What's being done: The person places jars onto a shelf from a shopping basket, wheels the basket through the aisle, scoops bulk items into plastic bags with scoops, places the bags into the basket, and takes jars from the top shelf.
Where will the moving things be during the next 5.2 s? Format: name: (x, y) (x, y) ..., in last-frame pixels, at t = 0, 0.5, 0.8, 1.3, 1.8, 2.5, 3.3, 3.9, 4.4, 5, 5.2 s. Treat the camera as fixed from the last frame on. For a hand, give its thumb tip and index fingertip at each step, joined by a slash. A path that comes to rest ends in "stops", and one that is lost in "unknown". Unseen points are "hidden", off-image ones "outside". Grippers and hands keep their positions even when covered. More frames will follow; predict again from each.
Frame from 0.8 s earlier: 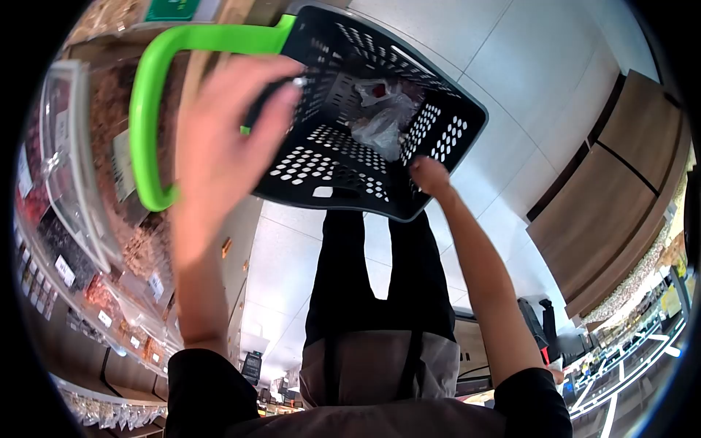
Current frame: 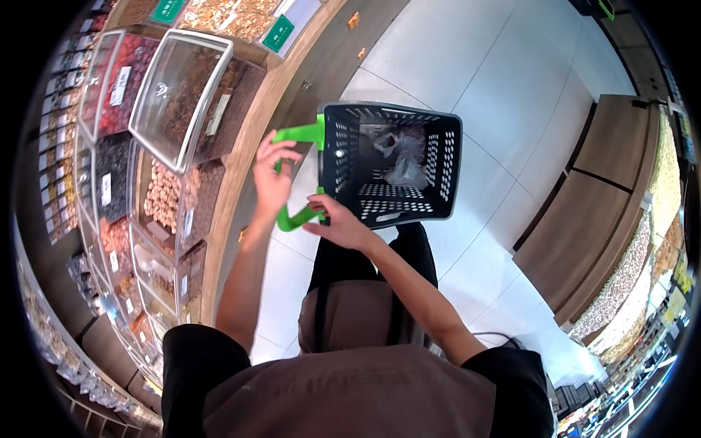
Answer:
black shopping basket with green handle: (388, 163) (413, 205) (386, 230) (345, 292) (322, 348) (279, 364) (242, 359) (231, 341) (233, 318) stops
left hand: (284, 163)/(298, 157) (346, 264)/(356, 256) (351, 300)/(352, 294) (368, 359)/(364, 357) (375, 381)/(374, 378) (299, 357)/(305, 356) (222, 334)/(227, 330) (202, 330)/(207, 322) (213, 302)/(220, 300) (30, 195)/(34, 192) unknown
right hand: (307, 229)/(313, 202) (348, 291)/(340, 278) (355, 311)/(351, 302) (383, 357)/(377, 342) (384, 372)/(379, 364) (288, 347)/(276, 346) (240, 344)/(221, 335) (219, 311)/(219, 303) (159, 266)/(167, 254) (47, 134)/(50, 128) unknown

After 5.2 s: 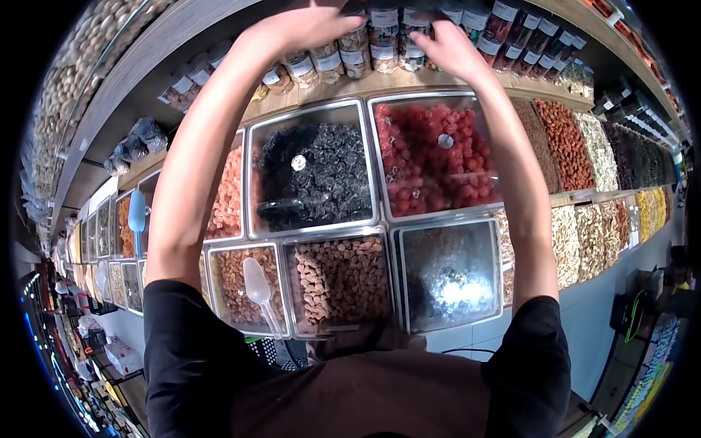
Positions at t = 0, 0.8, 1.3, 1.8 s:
clear jar of multicolored candies: (383, 23) (388, 25) (206, 258) (298, 317)
clear jar of multicolored candies: (416, 23) (424, 38) (540, 284) (436, 300)
left hand: (379, 10)/outside (406, 39)/outside (172, 286)/(190, 234) (254, 348)/(278, 338)
right hand: (412, 37)/(419, 21) (428, 56)/(432, 34) (578, 300)/(561, 263) (420, 338)/(414, 319)

